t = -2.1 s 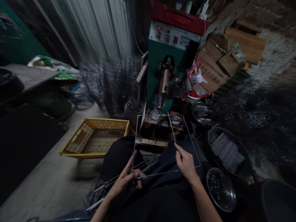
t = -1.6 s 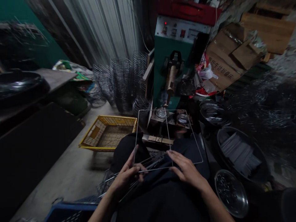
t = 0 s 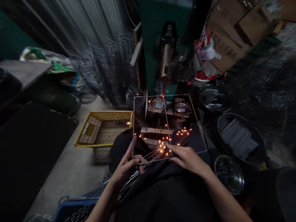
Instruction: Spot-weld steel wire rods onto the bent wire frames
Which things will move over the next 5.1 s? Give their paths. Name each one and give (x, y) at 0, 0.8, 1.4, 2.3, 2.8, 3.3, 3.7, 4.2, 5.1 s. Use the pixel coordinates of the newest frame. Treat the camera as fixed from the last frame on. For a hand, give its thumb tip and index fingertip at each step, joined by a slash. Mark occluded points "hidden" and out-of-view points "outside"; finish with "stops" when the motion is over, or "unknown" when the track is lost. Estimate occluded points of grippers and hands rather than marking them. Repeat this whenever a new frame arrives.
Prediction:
rectangular wire frame: (167, 126) (157, 81) (158, 80) (165, 139) (169, 124) (172, 110) (167, 117) (160, 109) (160, 103)
straight steel rod: (167, 123) (157, 79) (157, 79) (165, 140) hidden hidden hidden hidden hidden
short metal pin: hidden hidden hidden hidden hidden hidden (230, 148) (206, 128) (162, 105)
left hand: (140, 159)/(134, 140) (138, 100)/(133, 89) (138, 96)/(134, 88) (126, 112)/(134, 111) unknown
right hand: (172, 159)/(166, 144) (167, 99)/(168, 90) (167, 95)/(169, 88) (203, 149)/(198, 145) (230, 159)/(228, 159) (234, 171)/(233, 170) (230, 148)/(230, 149) (207, 130)/(206, 132) (162, 104)/(163, 108)

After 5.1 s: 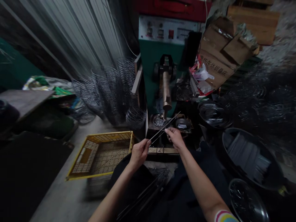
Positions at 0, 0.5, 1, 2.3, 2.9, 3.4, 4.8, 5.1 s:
rectangular wire frame: (163, 128) (162, 126) (162, 124) (164, 122) (164, 124) (97, 143) (101, 164) hidden
straight steel rod: hidden hidden hidden hidden hidden (104, 149) (96, 165) hidden
short metal pin: (165, 129) (164, 126) (164, 123) (167, 119) hidden hidden hidden hidden
left hand: (150, 142)/(150, 147) (149, 140)/(150, 145) (149, 138)/(150, 142) (152, 130)/(153, 135) (153, 132)/(153, 137) (82, 155)/(88, 155) (114, 177)/(111, 178) (110, 188)/(108, 191)
right hand: (165, 129)/(166, 133) (165, 126)/(166, 130) (165, 124)/(167, 128) (168, 119)/(169, 123) (169, 142)/(169, 147) (165, 175)/(166, 174) (172, 172)/(170, 168) (172, 169)/(170, 165)

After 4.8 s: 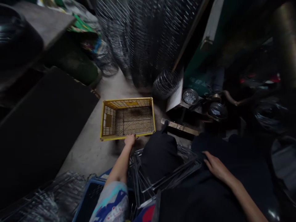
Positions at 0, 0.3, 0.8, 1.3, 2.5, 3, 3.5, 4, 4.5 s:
yellow plastic crate: (128, 118) (133, 122) (136, 124) stops
rectangular wire frame: hidden hidden (179, 178) (182, 169) (183, 162) (181, 163) (181, 170) (179, 158) (178, 150)
left hand: (138, 137)/(136, 137) (144, 151)/(141, 152) (165, 180)/(158, 186) (165, 174)/(159, 170) (165, 166)/(157, 170) (164, 159)/(158, 164) (165, 159)/(160, 162) (160, 153)/(155, 157) (160, 142)/(156, 143)
right hand: (205, 160)/(201, 154) (209, 158)/(205, 152) (234, 167)/(228, 160) (223, 164)/(218, 158) unknown

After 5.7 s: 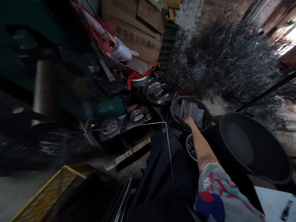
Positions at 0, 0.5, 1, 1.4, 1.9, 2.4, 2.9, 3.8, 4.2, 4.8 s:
rectangular wire frame: hidden hidden (125, 177) (117, 176) (125, 175) (119, 176) (117, 177) (106, 182) (105, 183) (104, 181)
straight steel rod: hidden hidden (177, 128) (134, 143) (133, 154) (122, 163) (121, 165) (105, 175) stops

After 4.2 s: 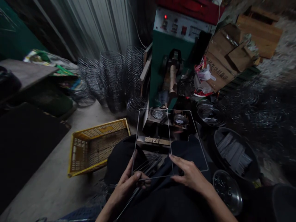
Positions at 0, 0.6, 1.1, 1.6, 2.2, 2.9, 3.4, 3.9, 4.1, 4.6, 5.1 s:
rectangular wire frame: (169, 141) (169, 140) (168, 132) (164, 97) (164, 95) (164, 143) (169, 136) (174, 131) (175, 129) (180, 127) (171, 126)
straight steel rod: (170, 137) (170, 136) (169, 130) (165, 95) (165, 93) (163, 144) hidden hidden hidden hidden hidden
left hand: (141, 171)/(134, 154) (141, 169)/(134, 153) (144, 160)/(137, 144) (148, 111)/(141, 101) (147, 107)/(142, 99) (131, 112)/(140, 117) unknown
right hand: (174, 178)/(169, 155) (174, 176)/(169, 153) (171, 163)/(169, 145) (171, 113)/(171, 106) (171, 108)/(174, 101) (199, 157)/(197, 157) (229, 173)/(227, 173) (224, 189)/(222, 186) (223, 185)/(221, 184) (232, 191)/(231, 188) (191, 135)/(190, 137)

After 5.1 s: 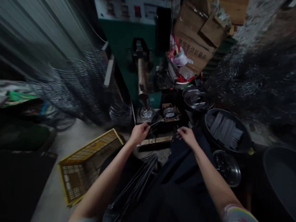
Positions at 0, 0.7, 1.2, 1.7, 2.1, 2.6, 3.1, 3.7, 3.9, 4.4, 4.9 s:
rectangular wire frame: (156, 128) (150, 122) (145, 119) (144, 115) (143, 115) (143, 116) (147, 113) (148, 113) (142, 127) (71, 161) (89, 171)
straight steel rod: hidden hidden hidden hidden hidden hidden hidden hidden hidden (88, 153) (76, 177)
short metal pin: (177, 129) (153, 124) (147, 119) (147, 116) (146, 113) (145, 113) (150, 109) hidden hidden hidden hidden
left hand: (150, 128)/(149, 132) (138, 134)/(139, 137) (133, 135)/(135, 137) (132, 132)/(135, 134) (133, 130)/(135, 132) (132, 128)/(134, 131) (135, 122)/(137, 126) (135, 121)/(137, 124) (125, 136)/(128, 138) (42, 181)/(51, 182) (83, 184)/(83, 188)
right hand: (179, 131)/(180, 133) (153, 124)/(155, 127) (147, 120)/(149, 122) (146, 116)/(148, 119) (146, 114)/(148, 117) (146, 113)/(147, 115) (149, 110)/(152, 113) (151, 117)/(154, 123) (148, 149)/(153, 152) (149, 163)/(153, 164) (155, 164)/(157, 165)

